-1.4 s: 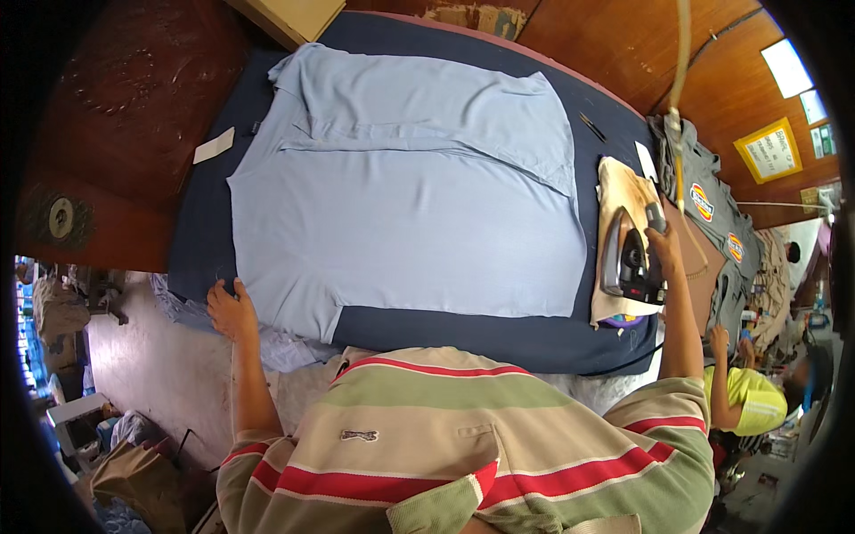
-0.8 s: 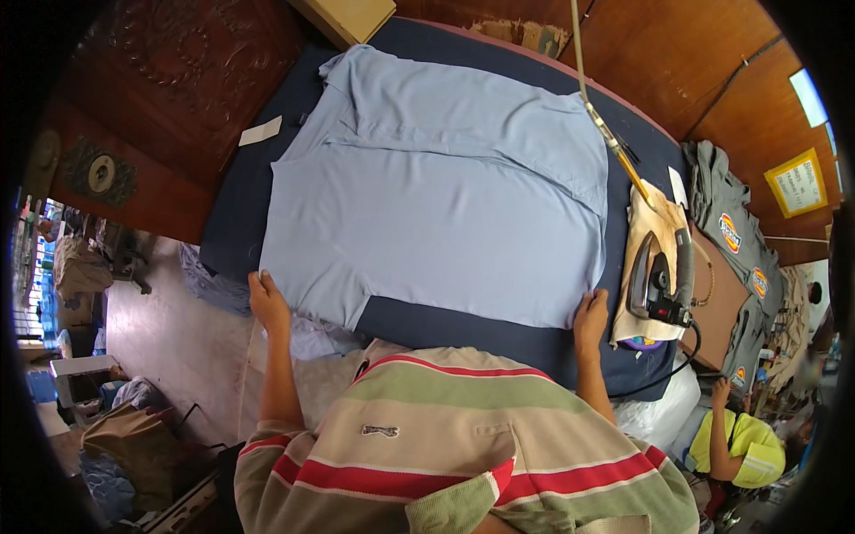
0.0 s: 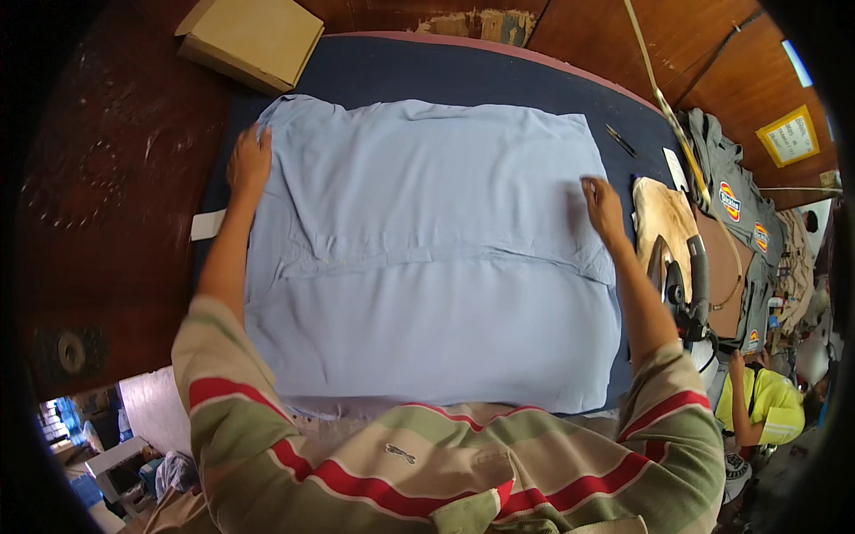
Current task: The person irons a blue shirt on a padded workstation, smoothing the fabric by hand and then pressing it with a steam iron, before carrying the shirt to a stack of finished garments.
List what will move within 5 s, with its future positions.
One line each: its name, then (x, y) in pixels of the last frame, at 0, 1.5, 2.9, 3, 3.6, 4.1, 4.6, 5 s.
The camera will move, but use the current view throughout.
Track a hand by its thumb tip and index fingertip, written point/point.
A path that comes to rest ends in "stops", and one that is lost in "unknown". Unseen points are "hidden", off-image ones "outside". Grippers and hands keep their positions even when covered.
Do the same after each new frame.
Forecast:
light blue shirt: (434, 256) (449, 254) (425, 260) (428, 261) (425, 263) (425, 261) (450, 267) (445, 265)
left hand: (268, 128)/(255, 124) (350, 104)/(361, 93) (283, 264)/(269, 260) (289, 267)/(276, 261) (255, 284)/(242, 282) (263, 271)/(249, 260) (274, 241)/(269, 231) (295, 237)/(285, 212)
right hand: (586, 184)/(586, 180) (579, 116)/(584, 119) (588, 234)/(591, 212) (585, 261)/(590, 245) (583, 269)/(588, 255) (582, 268)/(588, 253) (597, 268)/(598, 261) (586, 254)/(593, 224)

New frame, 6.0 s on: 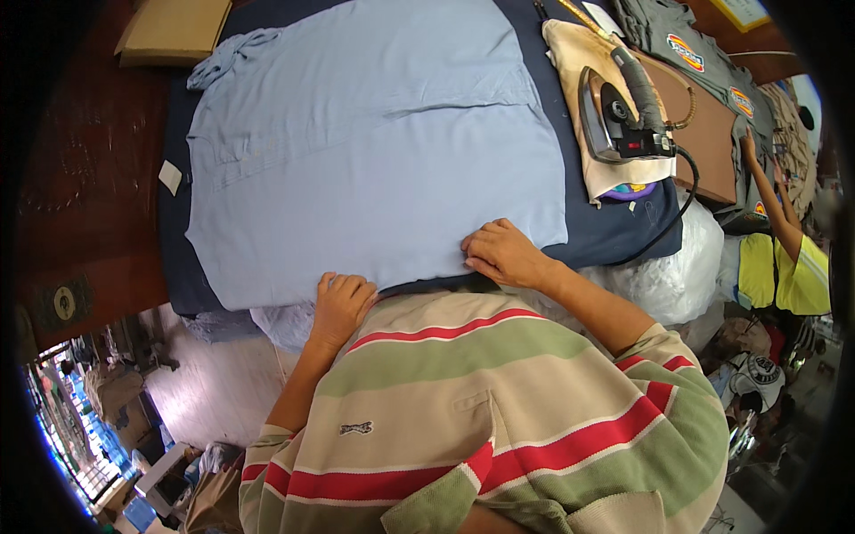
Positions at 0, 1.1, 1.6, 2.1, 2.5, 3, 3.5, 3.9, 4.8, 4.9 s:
light blue shirt: (374, 150) (379, 125) (388, 127) (377, 118) (388, 115) (399, 108) (401, 102) (407, 102) (401, 102) (400, 100)
black steam iron: (623, 116) (623, 116) (623, 116) (623, 116) (615, 115) (613, 116) (612, 114) (610, 113) (547, 134) (539, 127)
left hand: (371, 295)/(370, 288) (303, 61)/(302, 46) (266, 47)/(267, 36) (465, 87)/(471, 71) (531, 87)/(516, 82) (518, 68)/(518, 65) (516, 68)/(512, 65) (410, 62)/(422, 52) (513, 59)/(520, 55) (510, 53)/(519, 48)
right hand: (473, 262)/(474, 258) (490, 9)/(502, 5) outside (536, 101)/(543, 104) (630, 100)/(651, 81) (623, 100)/(648, 83) (623, 100)/(649, 82) (626, 97)/(649, 87) (547, 97)/(563, 89) (531, 90)/(550, 84)

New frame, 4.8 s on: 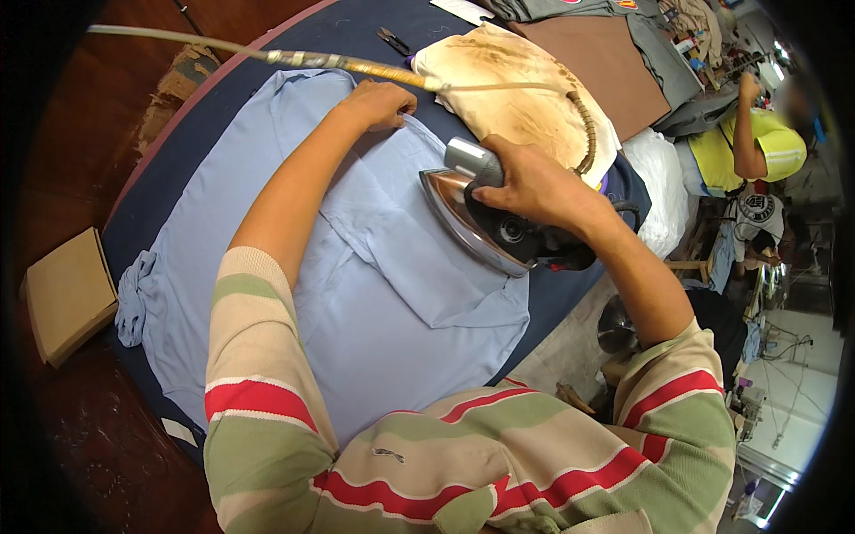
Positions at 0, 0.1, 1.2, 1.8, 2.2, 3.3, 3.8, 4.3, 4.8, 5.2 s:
light blue shirt: (327, 260) (324, 259) (314, 273) (314, 273) (316, 274) (336, 265) (345, 268) (342, 257) (330, 253) (331, 252)
black steam iron: (494, 216) (478, 207) (415, 143) (418, 148) (548, 253) (589, 271) (546, 259) (529, 242) (515, 226) (489, 192)
left hand: (400, 124)/(404, 113) (393, 118)/(398, 105) (289, 160)/(291, 138) (375, 300)/(374, 281) (435, 161)/(441, 147) (481, 196)/(480, 188) (460, 179)/(466, 172) (441, 166)/(448, 152) (421, 149)/(421, 139) (389, 139)/(388, 123)
right hand: (480, 188)/(487, 157) (455, 183)/(466, 152) (375, 114)/(383, 95) (373, 117)/(382, 96) (541, 224)/(544, 192) (592, 250)/(596, 217) (550, 242)/(551, 208) (527, 224)/(528, 193) (508, 204)/(509, 174) (466, 158)/(470, 131)

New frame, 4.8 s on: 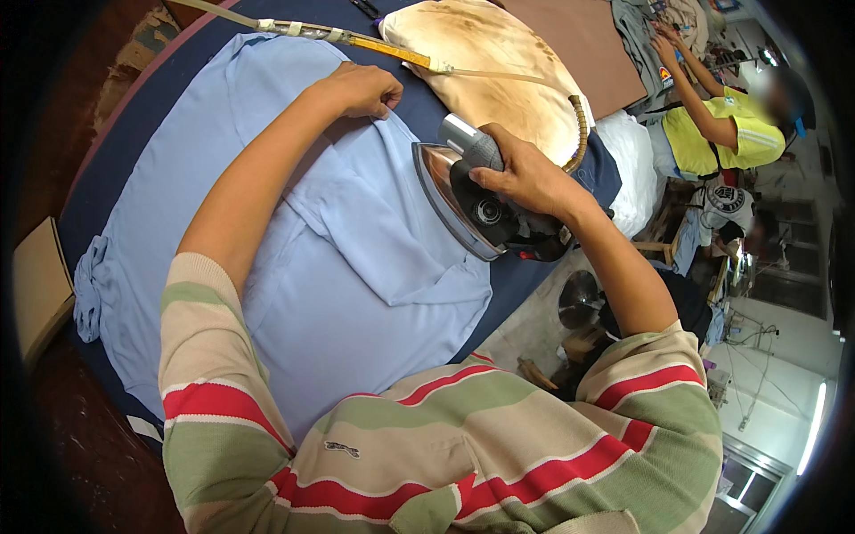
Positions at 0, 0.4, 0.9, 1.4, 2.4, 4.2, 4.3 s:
light blue shirt: (283, 227) (284, 226) (287, 228) (266, 275) (285, 278) (277, 257) (277, 259)
black steam iron: (481, 198) (454, 161) (434, 135) (520, 142) (530, 69) stops
left hand: (383, 116)/(383, 105) (349, 104)/(349, 88) (332, 98)/(333, 80) (309, 136)/(295, 102) (492, 232)/(490, 225) (427, 184)/(421, 180) (425, 174)/(415, 169)
right hand: (475, 174)/(477, 143) (431, 124)/(438, 96) (407, 94)/(419, 71) (521, 92)/(514, 65) (454, 147)/(447, 144) (448, 194)/(443, 188) (449, 189)/(439, 181)

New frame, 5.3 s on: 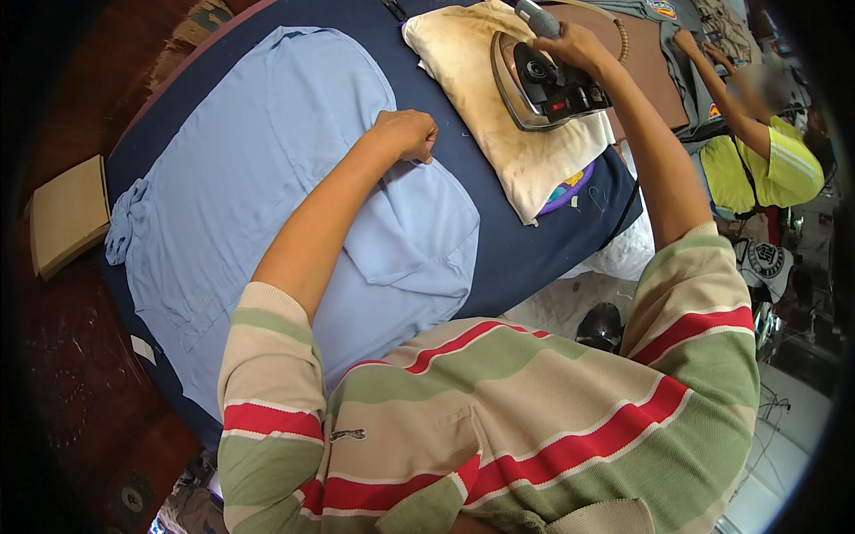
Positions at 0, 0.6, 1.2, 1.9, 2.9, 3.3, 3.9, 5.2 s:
black steam iron: (545, 77) (532, 215) (488, 227) (513, 255) (520, 30) (520, 30) (520, 30) (366, 61)
left hand: (423, 160)/(417, 152) (431, 158)/(425, 149) (431, 154)/(428, 144) (423, 128)/(430, 128) (504, 248)/(508, 236) (395, 233)/(380, 209) (413, 260)/(403, 242) (286, 43)/(292, 27)
right hand: (536, 45)/(550, 34) (520, 151)/(543, 142) (465, 172)/(493, 167) (505, 186)/(534, 180) (388, 46)/(380, 29) (337, 20)/(334, 8) (299, 36)/(305, 31) (364, 36)/(367, 12)

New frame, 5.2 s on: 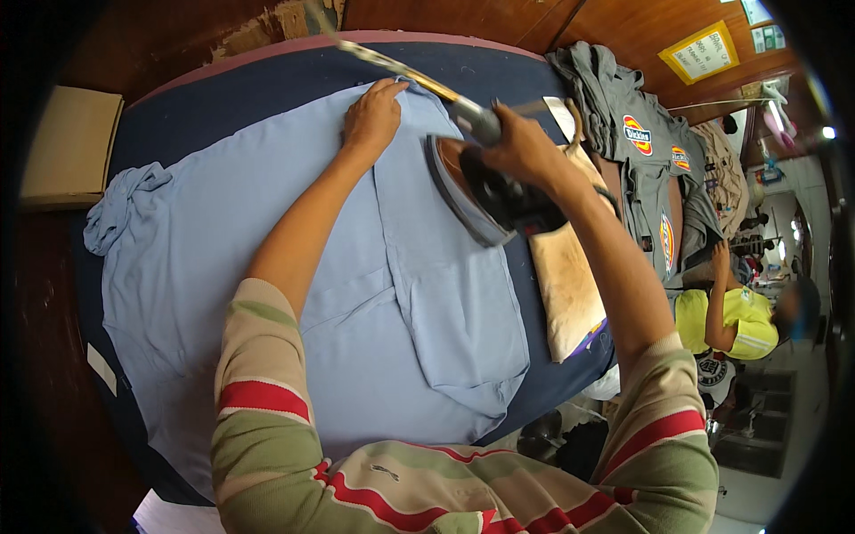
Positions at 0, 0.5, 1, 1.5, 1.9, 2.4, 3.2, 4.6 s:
light blue shirt: (318, 280) (321, 274) (321, 282) (321, 282) (311, 301) (313, 303) (325, 324) (319, 304)
black steam iron: (492, 184) (466, 128) (469, 129) (516, 223) (594, 215) (608, 190) stops
left hand: (391, 101)/(402, 86) (387, 107)/(396, 89) (366, 116)/(373, 105) (371, 122)/(372, 107) (413, 345)/(402, 323) (508, 375)/(516, 367) (536, 354)/(527, 351) (96, 224)/(87, 222)
right hand: (490, 151)/(495, 121) (448, 95)/(461, 73) (450, 85)/(469, 68) (514, 172)/(512, 135) (592, 181)/(602, 152) (406, 121)/(412, 97) (423, 60)/(421, 58) (433, 75)/(449, 75)

